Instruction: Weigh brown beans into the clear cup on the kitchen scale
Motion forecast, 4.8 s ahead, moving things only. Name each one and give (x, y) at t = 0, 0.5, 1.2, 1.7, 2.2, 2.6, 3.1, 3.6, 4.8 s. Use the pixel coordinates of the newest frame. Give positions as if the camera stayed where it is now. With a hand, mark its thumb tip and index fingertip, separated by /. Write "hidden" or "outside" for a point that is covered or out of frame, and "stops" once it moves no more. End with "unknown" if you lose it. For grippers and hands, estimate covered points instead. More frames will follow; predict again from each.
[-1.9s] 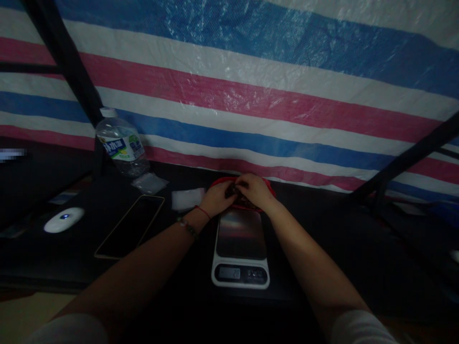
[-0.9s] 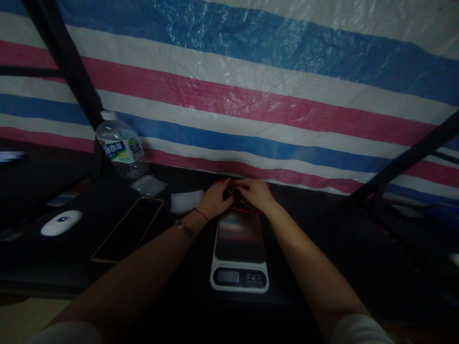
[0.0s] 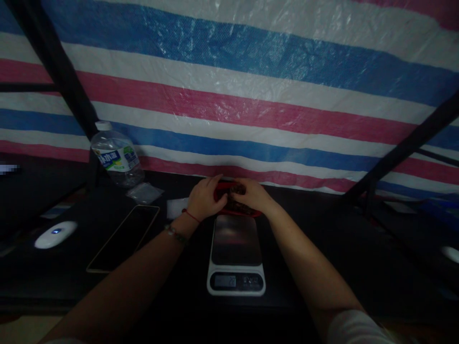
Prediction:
small clear cup: (236, 191) (232, 226) (235, 229) (235, 229) (235, 229) (235, 229) (235, 229) (235, 229) (248, 207)
small clear zip bag: (177, 207) (199, 203) (198, 202) (251, 183) (258, 175) (252, 181) (248, 176) (246, 186) (225, 211)
left hand: (225, 195)/(222, 177) (201, 216)/(201, 199) (201, 211)/(199, 192) (243, 199)/(250, 170) (256, 195)/(248, 193) (244, 187)/(243, 193) (242, 182)/(237, 188) (244, 199)/(252, 175) (231, 221)/(232, 199)
right hand: (233, 195)/(229, 184) (235, 239)/(233, 230) (236, 197)/(233, 200) (246, 186)/(247, 192) (247, 183)/(250, 189) (246, 184)/(247, 194) (252, 182)/(241, 181) (245, 190)/(242, 186) (245, 217)/(244, 201)

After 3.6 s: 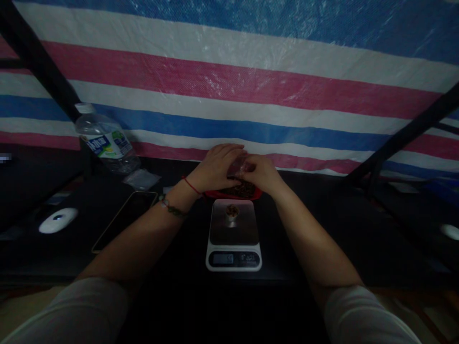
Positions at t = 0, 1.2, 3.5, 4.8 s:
small clear cup: (232, 212) (244, 190) (234, 207) (234, 207)
small clear zip bag: (238, 167) (220, 194) (198, 176) (197, 174)
left hand: (240, 182)/(248, 157) (227, 204)/(228, 183) (208, 179)/(203, 167) (208, 178)/(199, 163)
right hand: (241, 172)/(238, 169) (242, 200)/(240, 184) unknown

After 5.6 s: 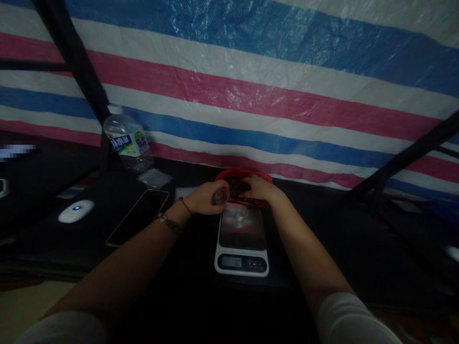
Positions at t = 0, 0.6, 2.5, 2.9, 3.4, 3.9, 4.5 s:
small clear cup: (242, 213) (243, 212) (231, 188) (231, 188) (227, 183) stops
small clear zip bag: (220, 196) (235, 209) (225, 189) (225, 189) (221, 185) stops
left hand: (225, 207)/(229, 197) (240, 218)/(239, 206) (233, 195)/(228, 186) (234, 195)/(227, 186) (230, 189)/(222, 181) stops
right hand: (241, 197)/(238, 186) (245, 191)/(240, 189) (238, 186)/(230, 184) (235, 186)/(230, 183) (233, 193)/(229, 187) (235, 194)/(232, 185) (238, 192)/(234, 190)

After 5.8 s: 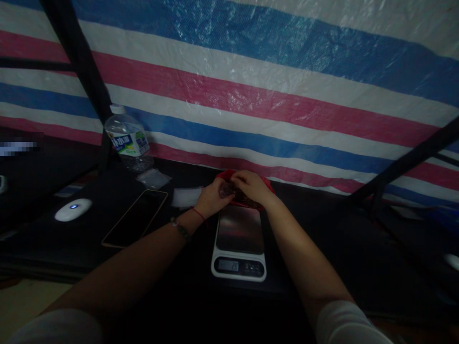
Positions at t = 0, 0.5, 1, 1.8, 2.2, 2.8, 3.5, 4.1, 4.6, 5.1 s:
small clear cup: (229, 188) (229, 185) (229, 185) (230, 188) (231, 188) (229, 189) (229, 187) (228, 186) (223, 182) (215, 177)
small clear zip bag: (223, 191) (221, 188) (221, 188) (223, 189) (224, 191) (223, 191) (223, 189) (222, 189) (215, 185) (208, 179)
left hand: (233, 196)/(227, 187) (231, 192)/(224, 183) (231, 192)/(223, 184) (231, 195)/(225, 186) (233, 197)/(227, 187) (232, 196)/(226, 186) (231, 196)/(226, 187) (231, 195)/(225, 186) (226, 187)/(218, 181) (219, 181)/(210, 177)
right hand: (233, 180)/(230, 183) (244, 204)/(242, 195) (244, 190)/(241, 184) (243, 190)/(238, 188) (242, 189)/(236, 187) (234, 186)/(229, 182) (237, 182)/(228, 180) (239, 178)/(230, 177) (247, 181)/(239, 181) unknown

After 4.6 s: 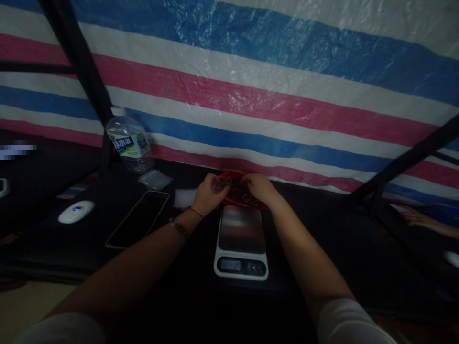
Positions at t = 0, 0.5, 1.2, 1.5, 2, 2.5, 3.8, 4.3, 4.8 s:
small clear cup: (224, 183) (216, 177) (220, 178) (240, 194) (246, 214) (244, 216) (244, 216) (244, 216) (249, 200)
small clear zip bag: (217, 185) (209, 179) (213, 182) (227, 196) (221, 192) (224, 190) (231, 188) (222, 186) (210, 181)
left hand: (227, 187)/(219, 182) (221, 182)/(211, 178) (224, 185)/(216, 176) (237, 202)/(234, 188) (233, 199)/(229, 188) (235, 198)/(230, 184) (229, 198)/(232, 173) (230, 191)/(225, 182) (220, 180)/(216, 176)

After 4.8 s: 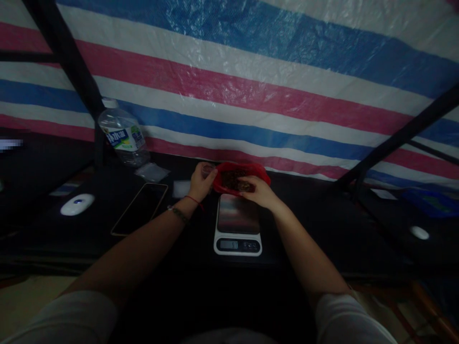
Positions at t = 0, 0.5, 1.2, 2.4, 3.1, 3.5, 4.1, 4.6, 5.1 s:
small clear cup: (244, 187) (249, 181) (246, 183) (237, 203) stops
small clear zip bag: (207, 171) (206, 171) (207, 171) (217, 178) (215, 174) (216, 175) (218, 179) stops
left hand: (216, 171)/(212, 167) (214, 169)/(211, 167) (216, 171)/(213, 168) (225, 180)/(222, 178) (222, 177)/(218, 171) (223, 178)/(220, 174) (226, 180)/(222, 179) stops
right hand: (240, 194)/(236, 180) (242, 186)/(243, 176) (243, 187)/(245, 176) (255, 185)/(254, 193) (263, 180)/(257, 181) (256, 183)/(251, 181) (238, 181)/(236, 174) (239, 180)/(235, 177) (256, 194)/(252, 196)

